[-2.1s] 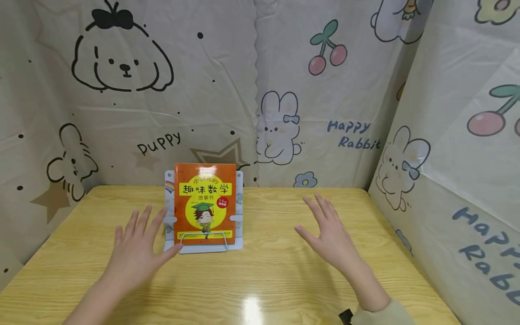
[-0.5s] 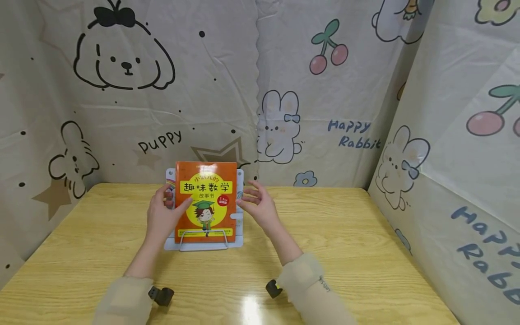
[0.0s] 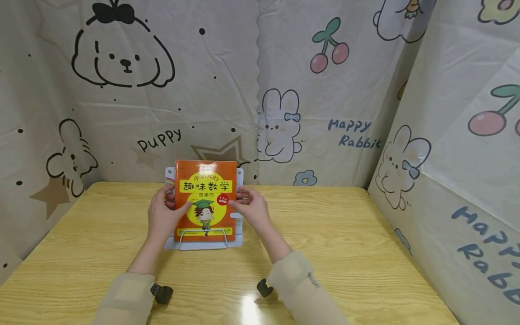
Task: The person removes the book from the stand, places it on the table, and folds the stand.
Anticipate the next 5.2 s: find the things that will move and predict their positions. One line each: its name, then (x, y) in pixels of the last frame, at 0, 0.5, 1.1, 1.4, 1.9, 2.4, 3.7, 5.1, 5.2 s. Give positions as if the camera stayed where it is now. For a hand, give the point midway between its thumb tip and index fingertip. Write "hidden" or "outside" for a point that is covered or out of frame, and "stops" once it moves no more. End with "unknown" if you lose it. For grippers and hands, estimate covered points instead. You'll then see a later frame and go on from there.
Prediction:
orange children's math book: (206, 201) (206, 202) (206, 202) (205, 199) (206, 194) (207, 185) (227, 159) (296, 202) (299, 206)
left hand: (183, 193) (184, 194) (183, 195) (182, 193) (183, 188) (183, 178) (196, 158) (264, 196) (267, 199)
right hand: (234, 194) (232, 194) (235, 196) (235, 195) (236, 190) (237, 180) (260, 158) (326, 197) (328, 200)

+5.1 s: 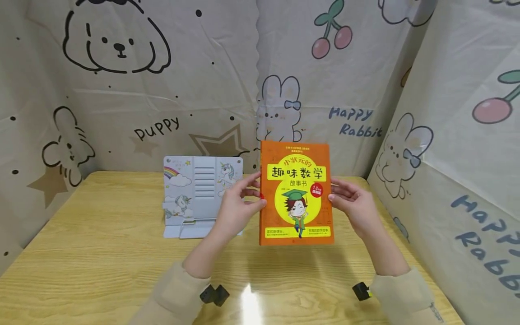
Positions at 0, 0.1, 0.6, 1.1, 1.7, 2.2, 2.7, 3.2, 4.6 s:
orange children's math book: (296, 192) (299, 197) (304, 207) (307, 213) stops
left hand: (264, 186) (267, 190) (274, 200) (279, 206) (281, 207) (281, 209) (282, 208) (282, 211) (255, 202)
right hand: (326, 187) (328, 191) (331, 200) (331, 205) (329, 206) (328, 207) (328, 208) (327, 208) (308, 185)

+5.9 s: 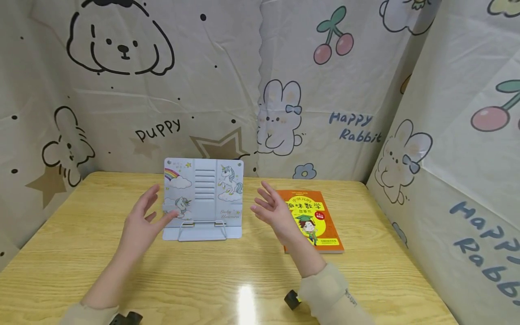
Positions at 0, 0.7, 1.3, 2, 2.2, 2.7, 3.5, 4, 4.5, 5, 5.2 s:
pale blue unicorn book stand: (203, 200) (203, 200) (203, 199) (203, 200) (203, 199) (207, 200) (214, 202) (219, 204) (222, 204) (226, 205) (227, 205)
left hand: (170, 197) (166, 198) (172, 194) (174, 195) (174, 195) (177, 198) (185, 204) (191, 208) (196, 212) (200, 214) (199, 214)
right hand: (256, 192) (243, 193) (238, 195) (237, 197) (237, 197) (241, 196) (248, 195) (252, 193) (255, 191) stops

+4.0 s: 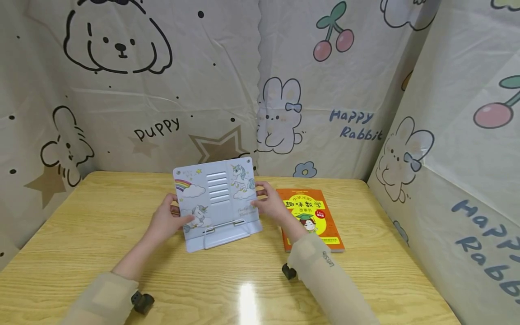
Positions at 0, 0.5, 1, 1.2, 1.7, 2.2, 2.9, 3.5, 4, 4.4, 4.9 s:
pale blue unicorn book stand: (219, 203) (222, 203) (226, 204) (226, 204) (228, 205) stops
left hand: (190, 208) (195, 211) (200, 214) (199, 214) (199, 215) (205, 219) (209, 223) (201, 197) stops
right hand: (251, 192) (254, 190) (256, 188) (256, 187) (256, 186) (256, 184) (256, 183) (256, 190) (246, 200) (241, 203) (236, 205)

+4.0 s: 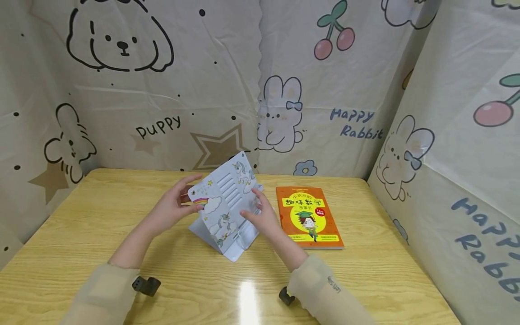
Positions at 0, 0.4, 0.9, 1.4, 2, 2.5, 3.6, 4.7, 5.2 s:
left hand: (204, 191) (205, 193) (206, 194) (206, 196) (207, 199) (209, 202) (214, 205) (215, 205) (221, 201)
right hand: (247, 198) (241, 200) (236, 202) (234, 203) (235, 202) (234, 201) (233, 200) (239, 197) (241, 207)

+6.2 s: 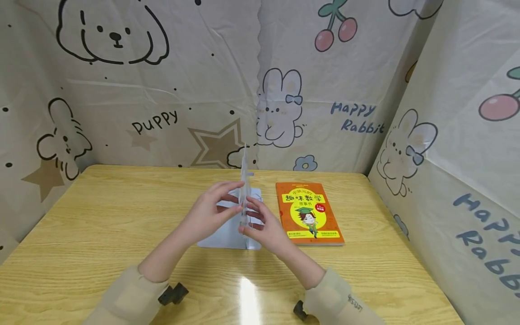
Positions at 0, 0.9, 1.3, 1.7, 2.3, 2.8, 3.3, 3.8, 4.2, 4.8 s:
left hand: (244, 196) (229, 194) (221, 203) (221, 207) (223, 210) (224, 211) (223, 212) (224, 191) (224, 178) (238, 177)

